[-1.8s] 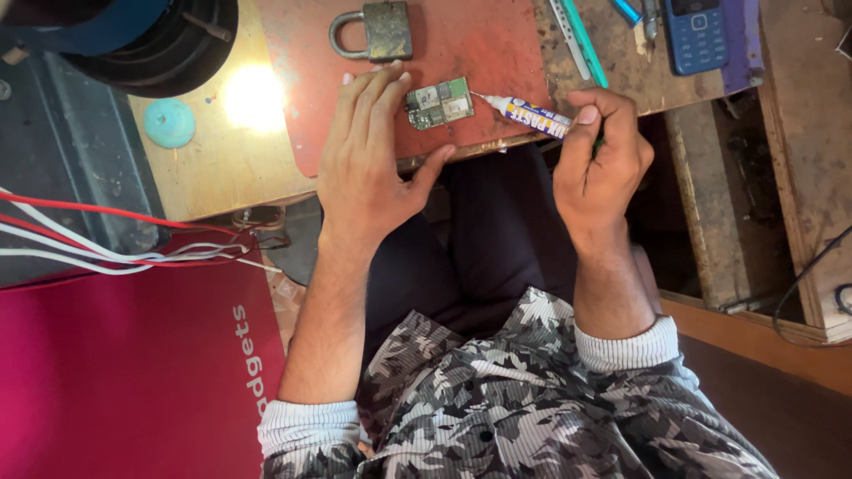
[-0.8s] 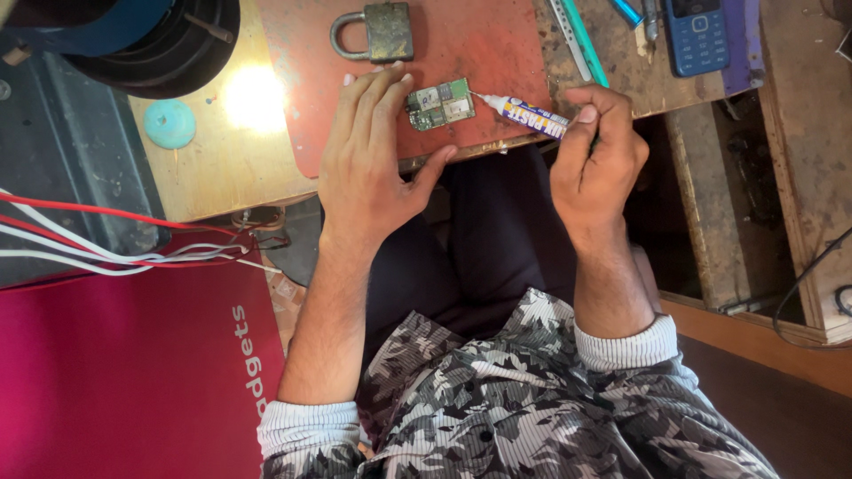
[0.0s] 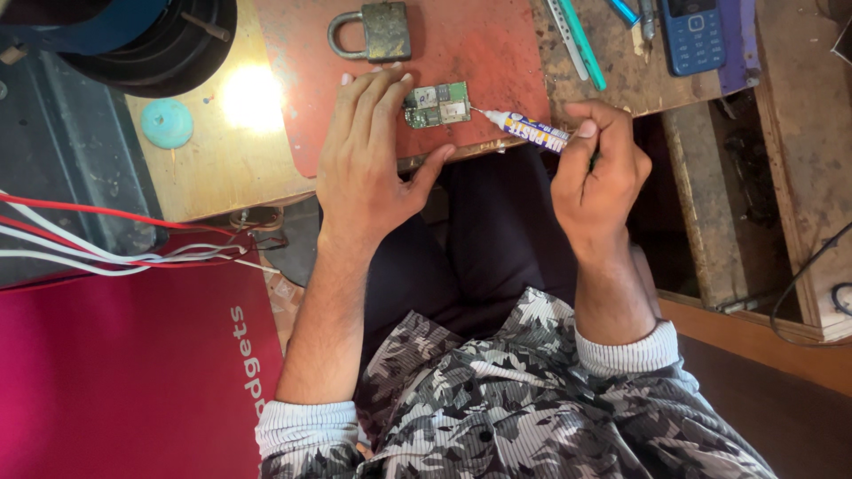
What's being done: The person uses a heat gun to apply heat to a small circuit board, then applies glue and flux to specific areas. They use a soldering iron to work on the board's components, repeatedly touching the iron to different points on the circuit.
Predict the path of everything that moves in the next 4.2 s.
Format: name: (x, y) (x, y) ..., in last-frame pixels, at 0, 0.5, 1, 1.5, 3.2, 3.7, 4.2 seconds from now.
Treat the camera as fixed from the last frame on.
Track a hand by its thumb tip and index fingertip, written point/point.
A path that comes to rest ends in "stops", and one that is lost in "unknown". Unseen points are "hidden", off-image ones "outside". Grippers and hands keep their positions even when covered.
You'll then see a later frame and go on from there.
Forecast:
flux paste syringe: (534, 132) (533, 134) (531, 129) (531, 121) (571, 8) stops
right hand: (590, 122)/(579, 105) (589, 126)/(580, 109) (586, 120)/(577, 104) (584, 113)/(577, 95) (559, 40)/(581, 12) unknown

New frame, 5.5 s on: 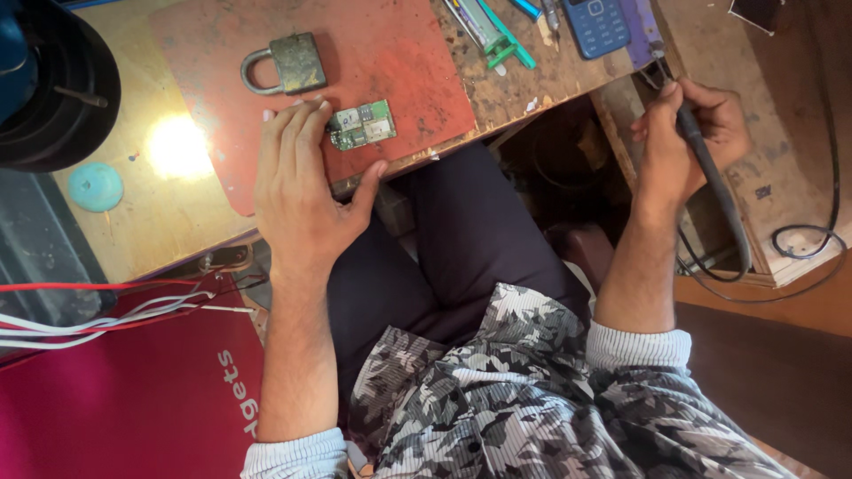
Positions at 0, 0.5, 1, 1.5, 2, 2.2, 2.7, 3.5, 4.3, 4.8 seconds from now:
black soldering iron: (694, 137) (694, 136) (682, 138) (513, 159) (507, 163) (504, 165) (499, 165) (500, 162) stops
small green circuit board: (361, 125) (362, 124) (360, 126) (344, 128) (344, 127) (343, 129) (340, 131) (340, 132) (346, 131) (348, 131)
left hand: (381, 161)/(323, 103) (382, 162)/(325, 104) (378, 163)/(320, 104) (362, 165)/(297, 106) (360, 167)/(299, 108) (358, 167)/(299, 109) (357, 169)/(311, 108) (358, 170)/(313, 110) (372, 169)/(310, 100) (379, 159)/(316, 101)
right hand: (672, 82)/(677, 87) (671, 81)/(676, 84) (644, 81)/(656, 85) (449, 133)/(448, 114) (445, 146)/(443, 129) (443, 148)/(440, 133) (438, 146)/(435, 131) (437, 147)/(432, 129) (442, 143)/(439, 125) (439, 143)/(438, 126)

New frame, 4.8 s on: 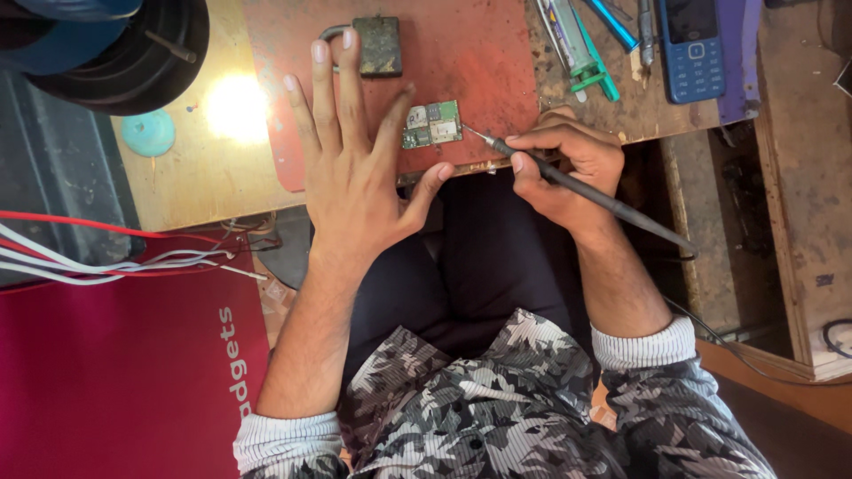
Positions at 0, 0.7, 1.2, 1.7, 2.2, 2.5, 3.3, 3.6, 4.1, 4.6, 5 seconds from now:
left hand: (455, 159)/(405, 90) (447, 163)/(420, 109) stops

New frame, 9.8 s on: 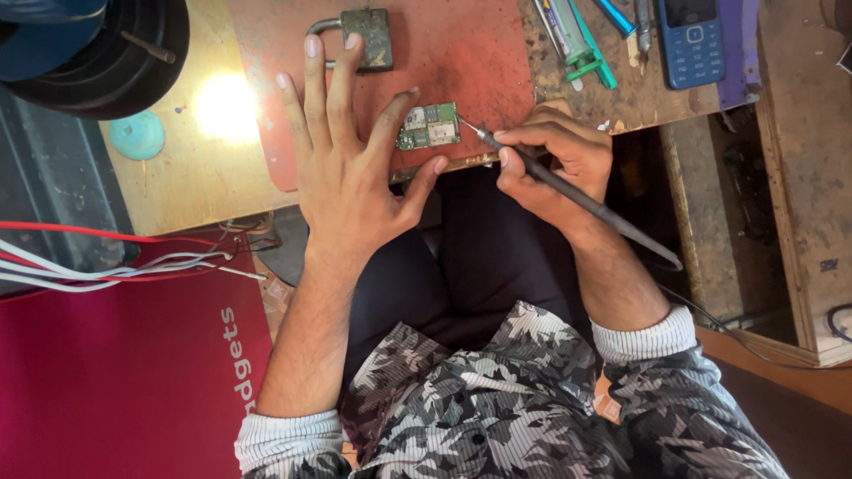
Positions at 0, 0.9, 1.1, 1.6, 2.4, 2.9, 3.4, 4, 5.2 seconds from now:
black soldering iron: (564, 188) (563, 191) (569, 179) (643, 139) (624, 178) (623, 169) (639, 170) (608, 182) (570, 178)
left hand: (441, 156)/(411, 95) (443, 156)/(410, 90) (443, 156)/(406, 90) (443, 154)/(401, 86) (446, 150)/(395, 85) (446, 148)/(392, 81) (447, 147)/(391, 80) (443, 151)/(399, 92) (431, 157)/(386, 100)
right hand: (502, 150)/(504, 131) (502, 147)/(506, 129) (514, 139)/(520, 124) (605, 99)/(618, 93) (629, 156)/(621, 150) (633, 159)/(622, 151) (649, 166)/(636, 153) (566, 155)/(562, 127) (511, 155)/(513, 140)

